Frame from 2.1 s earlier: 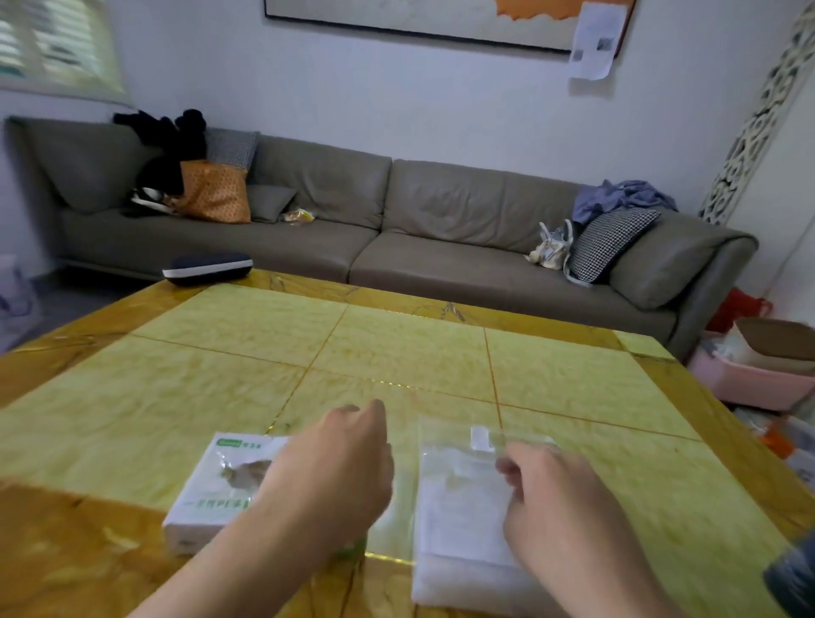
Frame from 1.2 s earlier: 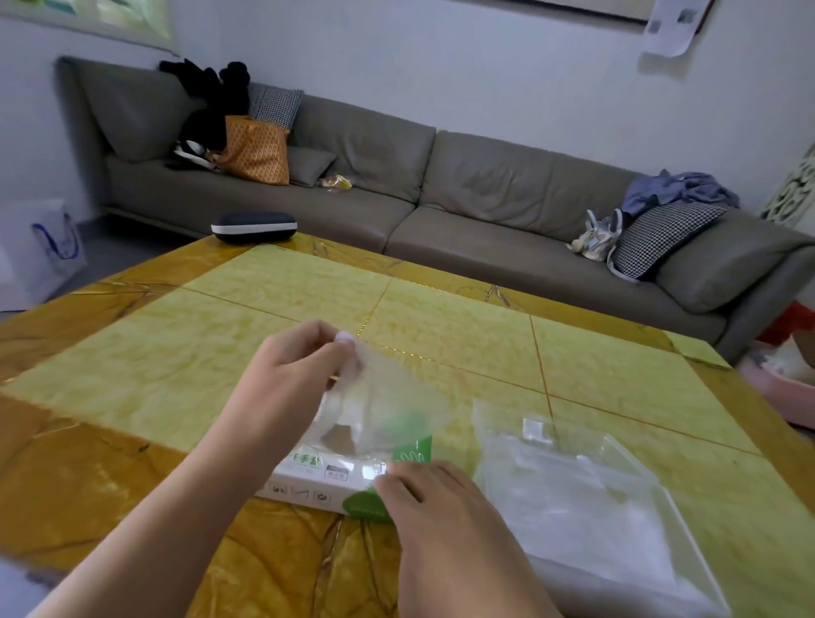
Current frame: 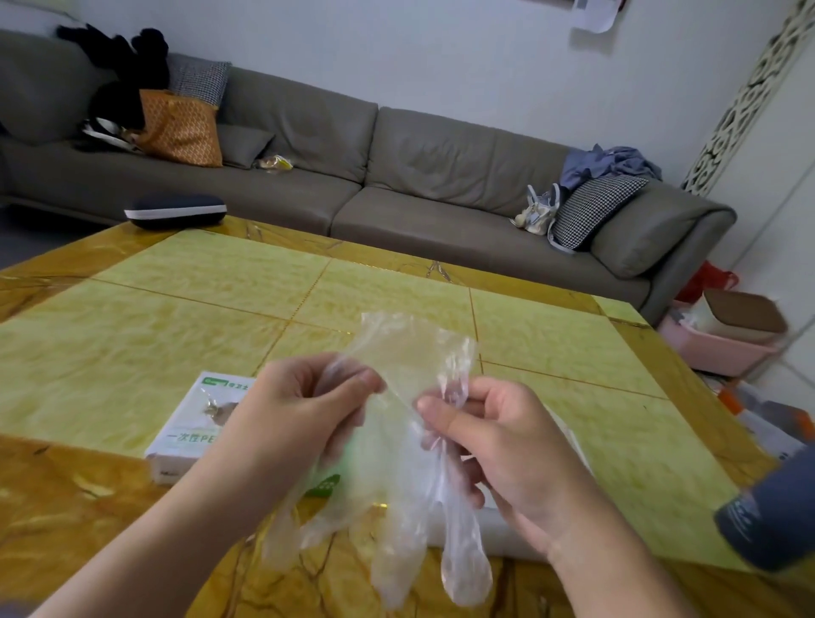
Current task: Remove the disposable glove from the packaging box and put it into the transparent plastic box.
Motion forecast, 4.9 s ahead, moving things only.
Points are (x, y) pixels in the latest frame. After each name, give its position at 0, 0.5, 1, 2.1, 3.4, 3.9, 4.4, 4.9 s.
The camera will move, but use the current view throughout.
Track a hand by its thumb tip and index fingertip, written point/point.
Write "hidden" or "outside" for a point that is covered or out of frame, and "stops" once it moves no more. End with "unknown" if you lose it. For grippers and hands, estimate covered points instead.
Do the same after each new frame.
clear disposable plastic glove: (401, 440) (412, 424) (419, 424) (451, 452) (514, 479) (500, 479) (491, 493) (482, 487)
left hand: (370, 377)/(380, 397) (350, 362)/(347, 384) (341, 351)/(357, 374) (371, 367)/(376, 384) (471, 518)/(491, 460) (504, 501)/(519, 440) (441, 491)/(471, 435) (449, 489)/(466, 482)
right hand: (424, 400)/(426, 411) (452, 403)/(452, 413) (461, 406)/(455, 419) (508, 395)/(503, 405) (569, 450)/(559, 402) (505, 498)/(499, 471) (508, 515)/(536, 512) (514, 509)/(526, 489)

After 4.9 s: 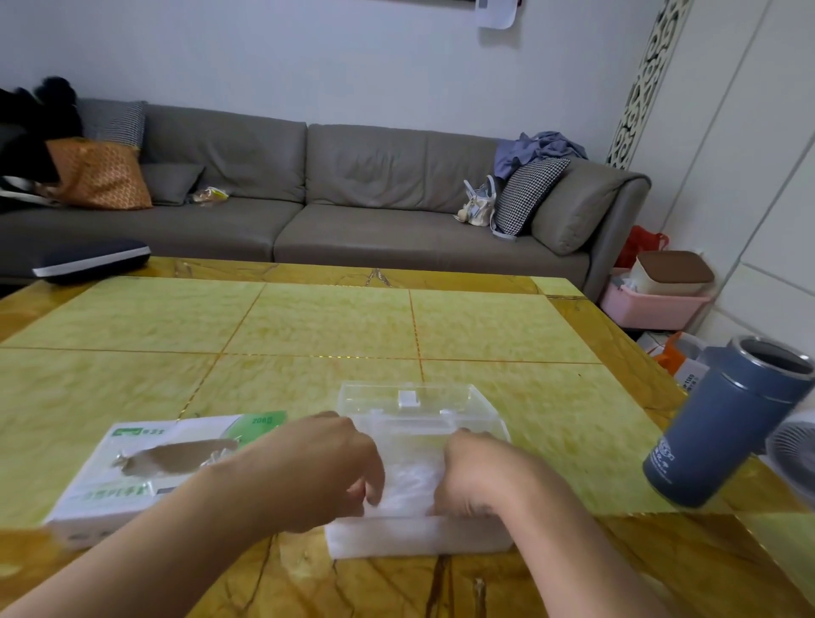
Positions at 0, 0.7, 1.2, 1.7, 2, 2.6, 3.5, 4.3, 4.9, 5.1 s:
clear disposable plastic glove: hidden hidden (210, 473) (180, 405) (216, 450) (304, 435) (344, 427) (423, 450) (449, 474) (449, 473)
left hand: (369, 494)/(389, 483) (201, 416)/(175, 459) (192, 451)/(163, 491) (164, 351)/(166, 357) (216, 366)/(225, 392) (245, 376)/(264, 405) (258, 392)/(272, 394) (441, 471)/(431, 426) (437, 502)/(416, 455) (437, 505)/(419, 458)
right hand: (442, 500)/(457, 477) (347, 435)/(329, 397) (259, 612)/(245, 528) (236, 537)/(207, 476) (253, 425)/(291, 336) (370, 374)/(365, 419) (412, 381)/(406, 410) (465, 409)/(483, 434) (516, 442)/(511, 437) (504, 432)/(490, 398)

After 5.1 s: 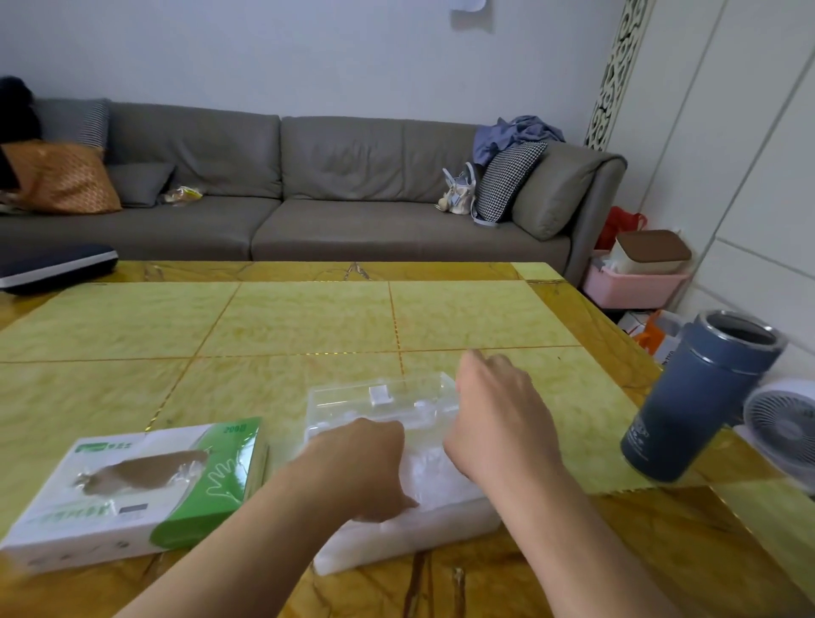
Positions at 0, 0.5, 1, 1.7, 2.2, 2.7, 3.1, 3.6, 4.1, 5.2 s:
clear disposable plastic glove: (424, 465) (409, 473) (410, 470) (410, 467) (419, 475) (407, 474) hidden hidden hidden hidden
clear disposable plastic glove: hidden hidden hidden hidden hidden hidden hidden (173, 476) (142, 450) (234, 525)
left hand: (414, 498)/(395, 451) (399, 446)/(415, 425) (390, 484)/(367, 460) (403, 469)/(415, 423) (391, 490)/(374, 470) (346, 472)/(356, 470) (149, 447)/(138, 484) (144, 462)/(118, 497) (141, 410)/(142, 419) (244, 455)/(262, 483)
right hand: (478, 421)/(463, 387) (423, 500)/(418, 449) (419, 494)/(409, 456) (416, 490)/(416, 446) (433, 502)/(440, 460) (425, 488)/(423, 465) (269, 466)/(244, 429) (212, 603)/(197, 531) (227, 594)/(197, 511) (264, 430)/(257, 402)

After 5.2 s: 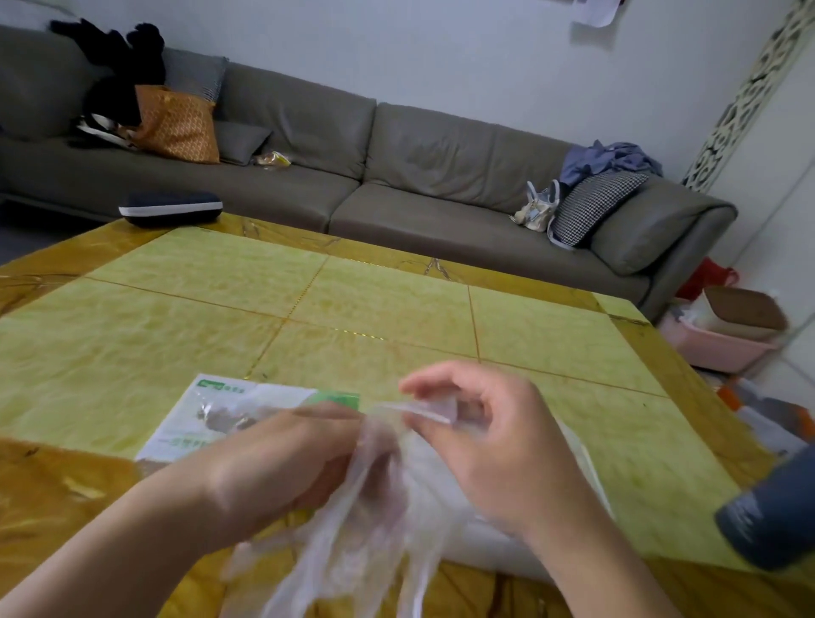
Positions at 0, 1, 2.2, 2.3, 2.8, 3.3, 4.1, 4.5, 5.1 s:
clear disposable plastic glove: (376, 503) (433, 431) (478, 382) (471, 382) (478, 380) (520, 410) (539, 483) (523, 494) (510, 491)
left hand: (397, 438)/(397, 468) (392, 377)/(392, 385) (397, 375)/(407, 496) (451, 408)/(449, 495) (467, 467)/(456, 447) (497, 458)/(486, 429) (520, 527)/(508, 453) (514, 524)/(505, 465) (511, 513)/(493, 453)
right hand: (407, 416)/(406, 387) (516, 375)/(497, 401) (575, 354)/(546, 367) (562, 353)/(533, 369) (569, 355)/(541, 362) (603, 384)/(580, 394) (605, 467)/(614, 471) (565, 462)/(558, 459) (566, 529)/(528, 477)

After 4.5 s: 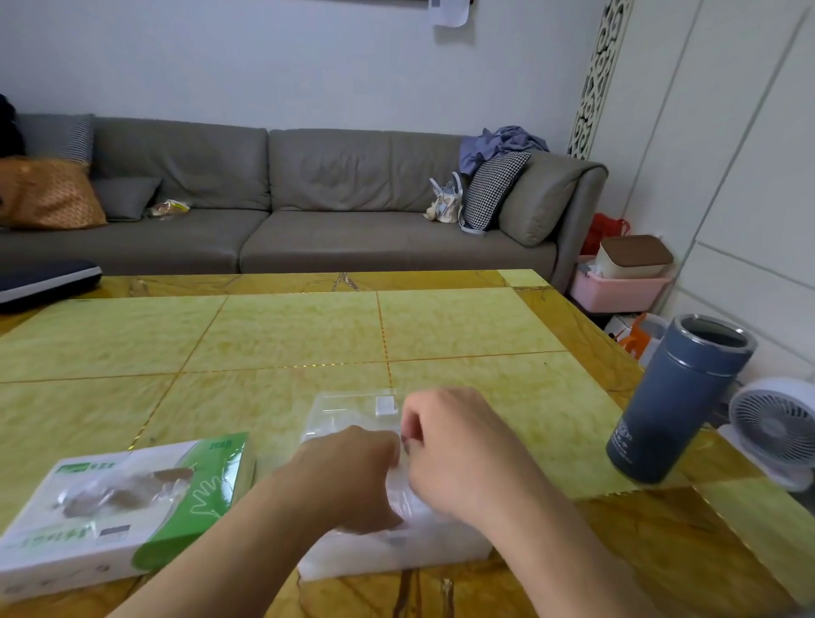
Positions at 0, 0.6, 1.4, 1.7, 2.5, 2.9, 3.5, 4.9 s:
clear disposable plastic glove: (108, 493) (108, 493) (108, 493) (108, 493) (150, 495) (169, 496) (135, 476) (195, 450)
left hand: (402, 516)/(394, 460) (394, 506)/(378, 452) (361, 525)/(341, 454) (358, 513)/(351, 484) (130, 456)/(104, 506) (143, 481)/(135, 516) (118, 433)/(110, 437) (155, 403)/(178, 409)
right hand: (428, 443)/(417, 443) (447, 506)/(416, 465) (439, 517)/(445, 432) (413, 495)/(429, 450) (341, 427)/(314, 424) (193, 544)/(163, 508) (193, 543)/(159, 508) (255, 399)/(279, 401)

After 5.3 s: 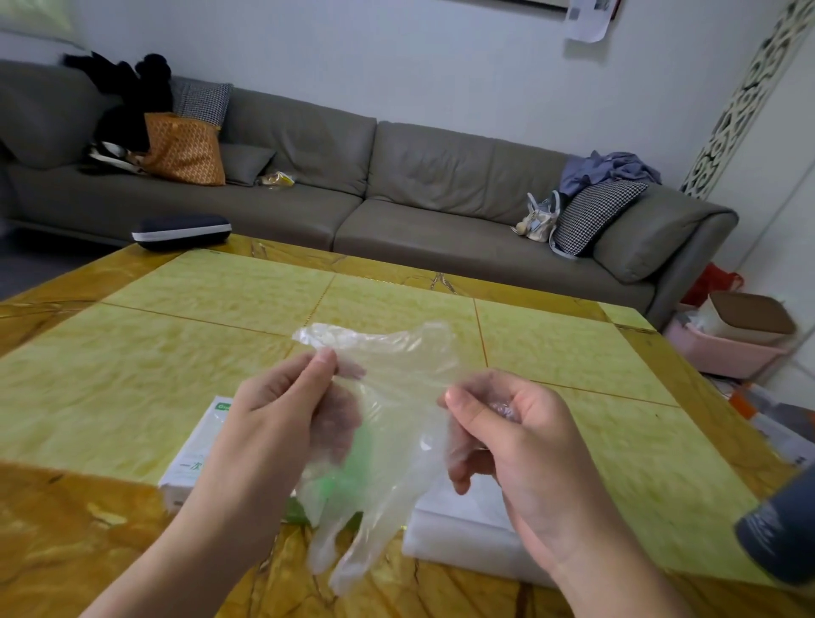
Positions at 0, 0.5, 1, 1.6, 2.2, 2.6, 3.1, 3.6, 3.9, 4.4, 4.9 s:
clear disposable plastic glove: (386, 427) (386, 475) (421, 450) (441, 435) (455, 421) (462, 392) (479, 383) (497, 385) (513, 387) (558, 454) (540, 486)
left hand: (336, 353)/(366, 383) (370, 376)/(375, 396) (391, 418)/(374, 427) (360, 389)/(364, 375) (387, 388)/(388, 413) (342, 356)/(368, 383) (393, 408)/(381, 421) (446, 460)/(423, 478) (445, 449)/(401, 477) (558, 442)/(558, 454) (513, 524)/(522, 448)
right hand: (452, 402)/(446, 413) (428, 422)/(429, 437) (487, 382)/(469, 406) (513, 375)/(495, 396) (531, 370)/(510, 386) (549, 367)/(528, 378) (576, 365)/(552, 377) (584, 364)/(564, 376) (613, 376)/(591, 387) (578, 436)/(583, 466) (591, 444)/(616, 473)

